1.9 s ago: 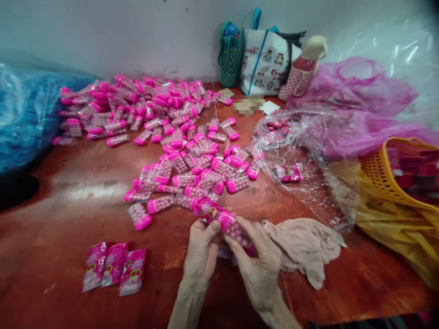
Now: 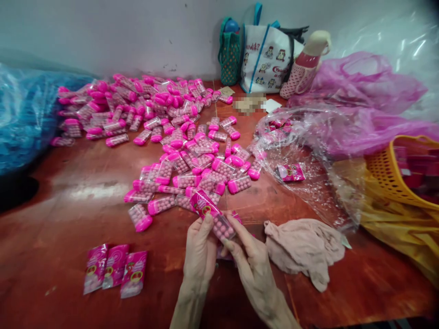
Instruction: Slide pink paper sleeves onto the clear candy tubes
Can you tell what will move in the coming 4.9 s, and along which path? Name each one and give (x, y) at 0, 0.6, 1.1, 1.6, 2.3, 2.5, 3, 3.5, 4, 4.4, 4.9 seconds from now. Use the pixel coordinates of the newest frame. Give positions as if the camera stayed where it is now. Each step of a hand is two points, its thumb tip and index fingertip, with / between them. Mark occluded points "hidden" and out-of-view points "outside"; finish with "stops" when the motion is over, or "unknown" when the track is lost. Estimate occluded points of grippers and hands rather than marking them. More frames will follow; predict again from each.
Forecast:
pink printed sleeve: (206, 206) (228, 218) (116, 262) (124, 260) stops
clear candy tube with pink cap: (221, 226) (230, 225) (120, 266) hidden hidden hidden hidden hidden hidden hidden hidden
pink printed sleeve: hidden hidden (244, 251) (244, 251) (243, 241) (237, 236) (235, 228) (231, 226) (227, 227) (224, 237) (225, 225)
left hand: (214, 215)/(222, 219) (233, 229)/(240, 236) (154, 276)/(153, 264) unknown
right hand: (229, 242)/(227, 216) (231, 239)/(228, 227) (278, 235)/(278, 223) (252, 238)/(247, 225) (251, 229)/(245, 232) (245, 229)/(239, 234) (235, 236)/(232, 248) (230, 239)/(229, 247) (232, 234)/(233, 236) (228, 236)/(232, 240) (235, 227)/(230, 238)

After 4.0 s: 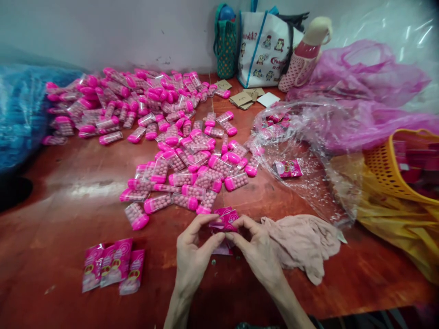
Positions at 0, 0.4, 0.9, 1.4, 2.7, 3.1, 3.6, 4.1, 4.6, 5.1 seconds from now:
pink printed sleeve: (224, 225) (220, 235) (221, 223) (198, 226) (198, 211) (195, 217) (202, 208) (197, 219) (198, 219) (204, 213)
clear candy tube with pink cap: (237, 181) (237, 181) (237, 181) (237, 181) (225, 227) (225, 226) (225, 226) (224, 232) (224, 233) (229, 231)
left hand: (221, 231)/(218, 220) (210, 224)/(210, 236) (216, 229)/(216, 227) (194, 215)/(193, 213) (197, 212)/(194, 200) (200, 213)/(200, 202) (198, 211)/(199, 199) (200, 219)/(205, 209) (200, 219)/(206, 205) (196, 217)/(193, 200)
right hand: (228, 233)/(229, 234) (224, 235)/(229, 238) (232, 225)/(226, 237) (243, 198)/(240, 202) (216, 234)/(215, 216) (217, 233)/(215, 215) (220, 232)/(217, 212) (219, 241)/(214, 220) (220, 243)/(212, 229) (222, 237)/(217, 221)

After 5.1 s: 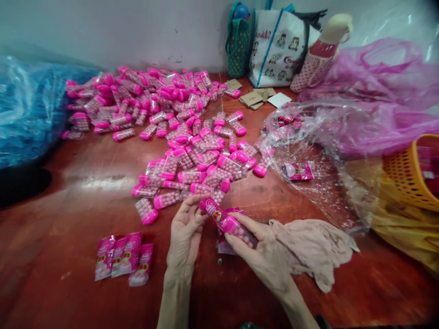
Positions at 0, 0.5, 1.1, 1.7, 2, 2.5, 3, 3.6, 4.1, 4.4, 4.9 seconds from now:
pink printed sleeve: (213, 212) (211, 208) (210, 208) (215, 207) (213, 210) (218, 200) (215, 200) (230, 200) (240, 199) (253, 204) (251, 205)
clear candy tube with pink cap: (237, 231) (236, 233) (229, 229) (233, 232) (233, 232) (231, 225) (226, 225) (230, 229) (235, 225) stops
left hand: (205, 215)/(202, 198) (224, 220)/(228, 213) (222, 222)/(230, 217) (226, 219)/(237, 218) (226, 225)/(240, 225) (224, 216)/(238, 211) (222, 216)/(238, 215) (230, 222)/(236, 227) (234, 220)/(238, 229) (246, 231)/(246, 235) (247, 230)/(248, 226)
right hand: (230, 236)/(226, 220) (228, 236)/(227, 235) (226, 234)/(223, 227) (225, 235)/(223, 238) (222, 236)/(223, 243) (229, 236)/(223, 239) (227, 237)/(219, 227) (243, 213)/(234, 211) unknown

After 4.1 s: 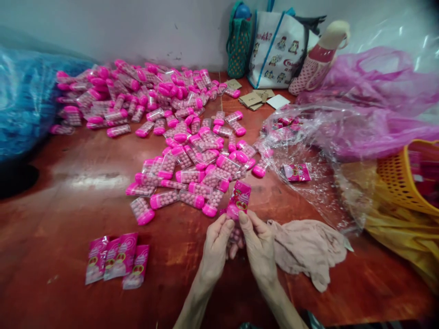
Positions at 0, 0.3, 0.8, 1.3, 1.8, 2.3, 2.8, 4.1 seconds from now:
pink printed sleeve: (239, 199) (253, 204) (251, 205) (244, 203) (221, 198) (221, 206) (219, 210) (219, 219)
clear candy tube with pink cap: (235, 226) (237, 225) (237, 228) (240, 227) (225, 220) (228, 224) (224, 233) (223, 230)
left hand: (233, 220)/(237, 230) (246, 231)/(245, 236) (247, 231)/(247, 226) (240, 227)/(244, 225) (223, 214)/(229, 213) (230, 221)/(235, 228) (217, 215)/(225, 220) (219, 217)/(235, 221)

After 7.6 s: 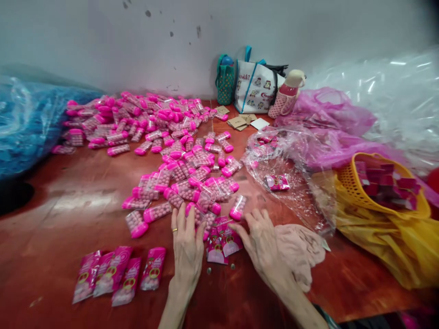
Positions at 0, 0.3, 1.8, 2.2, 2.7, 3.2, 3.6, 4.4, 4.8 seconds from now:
pink printed sleeve: (230, 238) (227, 237) (208, 264) (205, 257) (200, 266) (205, 258) (205, 259) (196, 259) (195, 250)
left hand: (202, 222)/(195, 205) (215, 241)/(212, 224) (210, 245)/(208, 244) (205, 250)/(203, 250) (196, 256)/(194, 253) (198, 254)/(191, 251) (198, 255)/(195, 264) (185, 244)/(188, 244) (189, 245)/(192, 238)
right hand: (240, 227)/(236, 215) (237, 243)/(236, 229) (215, 256)/(216, 277) (204, 265)/(206, 280) (203, 267)/(201, 272) (215, 256)/(211, 283) (213, 256)/(217, 280) (213, 254)/(207, 261) (207, 252)/(208, 266)

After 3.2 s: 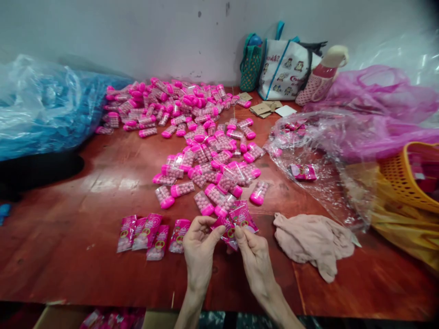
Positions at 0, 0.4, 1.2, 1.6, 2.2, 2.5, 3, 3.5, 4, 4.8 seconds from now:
pink printed sleeve: (227, 231) (227, 232) (219, 230) (219, 222) (206, 217) (208, 215) (209, 214) (212, 218) (215, 215) (213, 219)
clear candy tube with pink cap: (259, 192) (259, 192) (259, 192) (259, 192) (258, 200) (265, 200) (240, 224) (237, 227) stops
left hand: (222, 226)/(215, 223) (221, 227)/(219, 234) (210, 215)/(213, 216) (214, 217)/(216, 212) (195, 208)/(200, 202) (197, 205)/(200, 202) (204, 209)/(206, 206) (207, 209)/(213, 199) (217, 222)/(223, 211) (217, 231)/(222, 224)
right hand: (238, 229)/(234, 253) (236, 230)/(239, 252) (237, 227)/(230, 234) (231, 225)/(231, 238) (278, 216)/(265, 193) (269, 208)/(267, 203) (241, 227)/(240, 233) (239, 227)/(236, 233) (242, 222)/(241, 228) (239, 224)/(237, 231)

